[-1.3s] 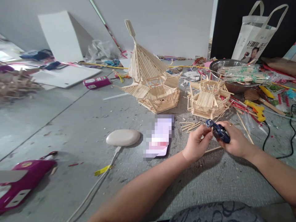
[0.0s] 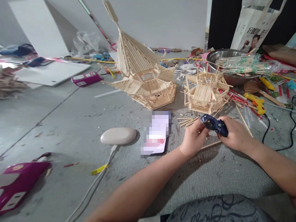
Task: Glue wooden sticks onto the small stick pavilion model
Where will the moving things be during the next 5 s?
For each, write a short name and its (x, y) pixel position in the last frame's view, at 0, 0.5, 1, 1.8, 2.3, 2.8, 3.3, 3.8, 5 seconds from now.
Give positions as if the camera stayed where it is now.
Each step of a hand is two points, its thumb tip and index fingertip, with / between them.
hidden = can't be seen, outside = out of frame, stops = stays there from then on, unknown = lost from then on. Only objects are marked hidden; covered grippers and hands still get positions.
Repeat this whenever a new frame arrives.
right hand: (220, 133)/(216, 122) (220, 133)/(217, 123) (221, 134)/(218, 125) (221, 134)/(219, 127) (221, 133)/(220, 128) (221, 131)/(220, 127) (220, 133)/(219, 127) (220, 133)/(217, 124) (221, 133)/(220, 127)

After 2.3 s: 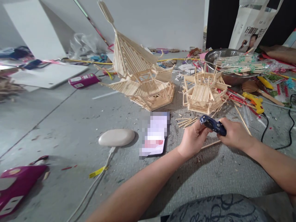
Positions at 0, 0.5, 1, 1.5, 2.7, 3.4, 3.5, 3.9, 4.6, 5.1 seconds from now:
blue pipe cutter: (214, 125) (213, 123) (213, 124) (212, 124) (213, 125) (230, 117) (236, 117) (234, 129) (225, 125) (216, 123)
left hand: (209, 129)/(209, 132) (209, 128)/(208, 130) (208, 127)/(206, 132) (208, 126)/(205, 131) (206, 128)/(207, 133) (207, 125)/(207, 127) (206, 125)/(207, 126) (206, 123)/(206, 125) (205, 127)/(206, 126) (206, 126)/(206, 127)
right hand: (220, 132)/(219, 128) (219, 131)/(219, 127) (219, 133)/(217, 126) (219, 133)/(216, 124) (219, 133)/(219, 127) (233, 129)/(221, 121) (238, 127)/(224, 126) (238, 129)/(232, 139) (226, 136)/(220, 121) (220, 131)/(216, 119)

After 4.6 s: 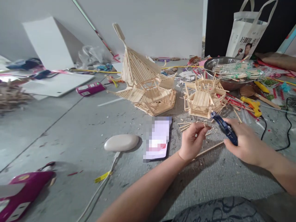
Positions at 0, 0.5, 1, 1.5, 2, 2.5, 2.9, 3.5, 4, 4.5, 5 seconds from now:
blue pipe cutter: (225, 128) (216, 126) (214, 129) (214, 129) (213, 129) (214, 129) (214, 129) (214, 130) (214, 129) (221, 121) (219, 126)
short wooden stick: (205, 125) (206, 126) hidden hidden hidden hidden hidden hidden hidden (206, 123) (205, 119)
left hand: (206, 130)/(207, 129) (207, 129)/(207, 130) (206, 132)/(208, 135) (207, 132)/(206, 138) (207, 131)/(205, 138) (206, 132)/(206, 138) (207, 132)/(206, 139) (208, 132)/(206, 141) (208, 131)/(209, 137) (209, 125)/(208, 128) (207, 122)/(207, 123)
right hand: (226, 138)/(219, 124) (221, 134)/(216, 122) (220, 137)/(216, 126) (220, 137)/(217, 127) (220, 136)/(217, 127) (220, 137)/(216, 127) (221, 137)/(218, 129) (221, 138)/(218, 130) (220, 136)/(220, 132) (226, 128)/(223, 118) (218, 133)/(217, 119)

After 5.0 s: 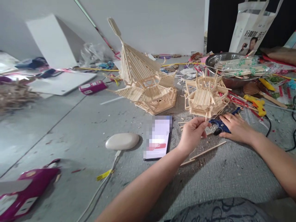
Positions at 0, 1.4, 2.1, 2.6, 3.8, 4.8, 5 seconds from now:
short wooden stick: (206, 118) (209, 105) (207, 106) (208, 106) (207, 106) (208, 133) (207, 132)
left hand: (208, 122)/(209, 123) (209, 107)/(205, 111) (207, 107)/(202, 109) (207, 106)/(202, 108) (206, 106)/(204, 109) (211, 131)/(207, 134) (209, 135)/(205, 134)
right hand: (220, 132)/(219, 118) (212, 106)/(208, 102) (212, 106)/(208, 102) (212, 106)/(208, 101) (212, 107)/(209, 106) (224, 130)/(222, 126) (227, 128)/(228, 122)

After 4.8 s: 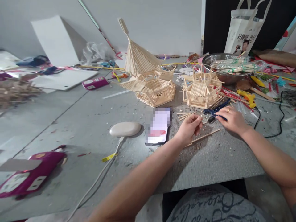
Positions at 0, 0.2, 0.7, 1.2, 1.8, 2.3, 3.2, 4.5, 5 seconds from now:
blue pipe cutter: (216, 113) (217, 114) (216, 114) (222, 107) (226, 107) (215, 115) (208, 123) stops
short wooden stick: (202, 119) (201, 118) (200, 120) (195, 115) (212, 132) (199, 121) hidden hidden hidden
left hand: (205, 117)/(201, 121) (203, 120)/(200, 121) (202, 123)/(199, 123) (198, 120)/(199, 121) (215, 134)/(216, 137) (202, 123)/(200, 124) (200, 128)/(202, 129) (202, 127)/(202, 132) (201, 128)/(203, 130)
right hand: (217, 118)/(215, 116) (220, 119)/(221, 114) (226, 118)/(226, 115) (234, 113)/(231, 112) (221, 120)/(205, 118) (217, 123)/(216, 111) (216, 130)/(211, 119) stops

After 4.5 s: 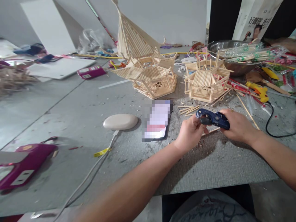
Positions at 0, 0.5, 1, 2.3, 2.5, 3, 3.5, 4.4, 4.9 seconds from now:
blue pipe cutter: (213, 118) (213, 118) (213, 119) (214, 119) (214, 119) (215, 119) (215, 115) (247, 95) (250, 98)
short wooden stick: hidden hidden hidden hidden hidden hidden (204, 118) (210, 121) (225, 146)
left hand: (206, 122)/(207, 128) (206, 123)/(208, 125) (206, 123)/(208, 125) (206, 122)/(205, 127) (206, 122)/(206, 128) (209, 121)/(206, 125) (208, 118)/(206, 122) (212, 124)/(211, 126) (226, 150)/(227, 153)
right hand: (223, 127)/(218, 116) (222, 128)/(217, 116) (223, 128)/(216, 116) (225, 128)/(220, 119) (225, 128)/(221, 119) (224, 127)/(222, 121) (223, 124)/(220, 117) (233, 104)/(230, 102) (240, 99)/(235, 104)

